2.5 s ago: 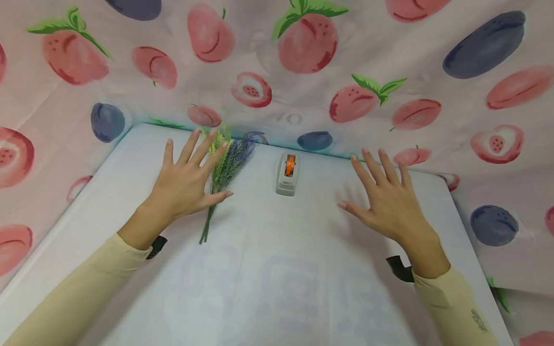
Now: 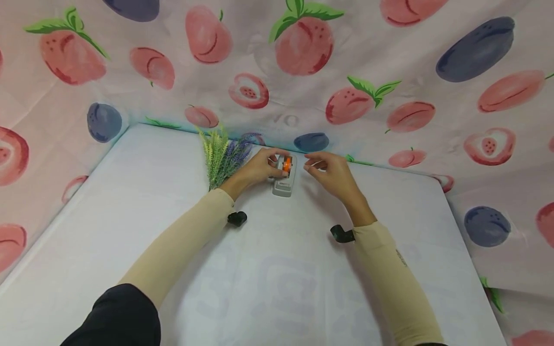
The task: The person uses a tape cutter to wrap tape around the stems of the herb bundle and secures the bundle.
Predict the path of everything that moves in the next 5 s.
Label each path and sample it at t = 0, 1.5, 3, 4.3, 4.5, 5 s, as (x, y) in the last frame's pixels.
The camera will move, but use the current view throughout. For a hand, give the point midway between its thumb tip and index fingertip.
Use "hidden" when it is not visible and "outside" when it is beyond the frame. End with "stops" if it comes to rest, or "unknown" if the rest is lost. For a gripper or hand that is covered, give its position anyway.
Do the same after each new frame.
right hand: (306, 162) (286, 166) (292, 165) (290, 171) (290, 175) (290, 177)

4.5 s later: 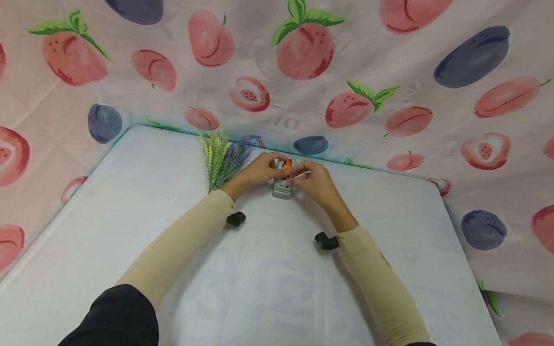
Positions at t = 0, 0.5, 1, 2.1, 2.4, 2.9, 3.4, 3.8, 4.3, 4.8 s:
strip of clear tape: (288, 174) (287, 175) (287, 178) (286, 182) (286, 184) (285, 186) (285, 189) (284, 192) (284, 194) (283, 201)
right hand: (290, 177) (290, 179) (288, 182) (288, 191) (287, 194) (288, 197) (287, 202) (286, 205) (285, 207) (284, 214)

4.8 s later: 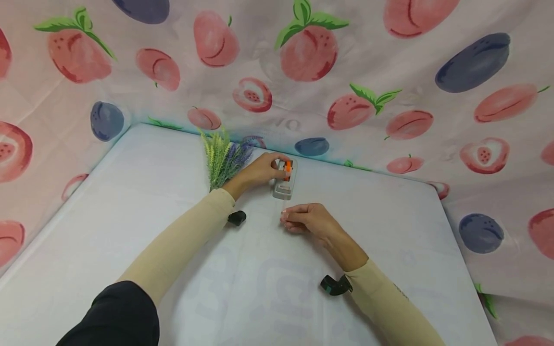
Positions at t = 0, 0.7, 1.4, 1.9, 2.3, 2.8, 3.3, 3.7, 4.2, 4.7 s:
strip of clear tape: (284, 202) (283, 205) (282, 208) (282, 211) (281, 212) stops
left hand: (291, 167) (291, 168) (292, 168) (292, 168) (292, 168) (292, 168) (285, 168) (257, 171) (222, 187) (221, 204)
right hand: (285, 215) (283, 222) (281, 230) (279, 236) (279, 240) (279, 245) stops

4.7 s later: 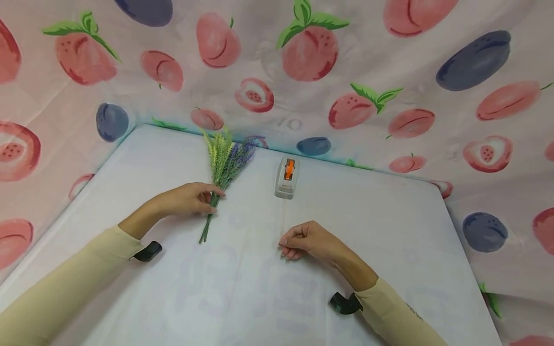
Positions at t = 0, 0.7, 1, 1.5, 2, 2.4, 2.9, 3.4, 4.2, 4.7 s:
bundle of green and purple herb sprigs: (222, 181) (226, 180) (225, 179) (228, 179) (239, 178) (263, 178) (288, 184) (308, 193) (321, 215) (321, 219)
left hand: (223, 203) (221, 195) (214, 192) (221, 205) (225, 207) (236, 214) (255, 221) (268, 221) (276, 230) (275, 233)

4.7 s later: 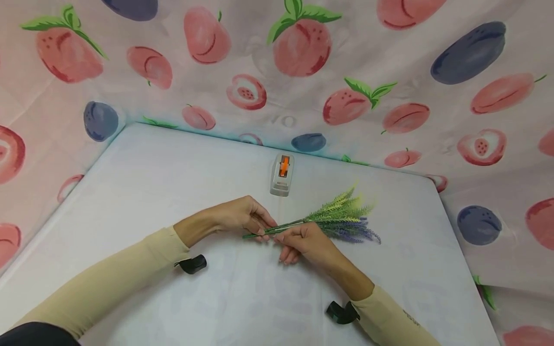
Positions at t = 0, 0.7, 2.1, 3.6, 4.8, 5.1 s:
left hand: (270, 231) (269, 228) (267, 223) (264, 222) (265, 214) (265, 210)
right hand: (278, 241) (283, 224) (291, 230) (294, 225) (295, 219) (295, 218)

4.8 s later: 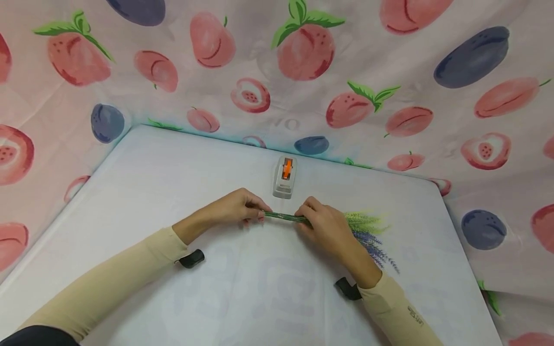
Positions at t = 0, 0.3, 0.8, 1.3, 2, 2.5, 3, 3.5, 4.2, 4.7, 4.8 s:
bundle of green and purple herb sprigs: (320, 223) (321, 225) (320, 218) (318, 217) (318, 211) (318, 209) (319, 207) (319, 205) stops
strip of clear tape: (282, 206) (282, 205) (282, 204) (282, 203) (282, 200) (282, 200) (282, 198) (283, 196) stops
left hand: (268, 215) (268, 212) (269, 212) (269, 210) (266, 204) (265, 202) (264, 199) (269, 197) (266, 194) stops
right hand: (298, 221) (298, 220) (298, 212) (299, 215) (298, 208) (298, 207) (298, 205) (296, 201) (299, 201) (297, 197) (297, 196)

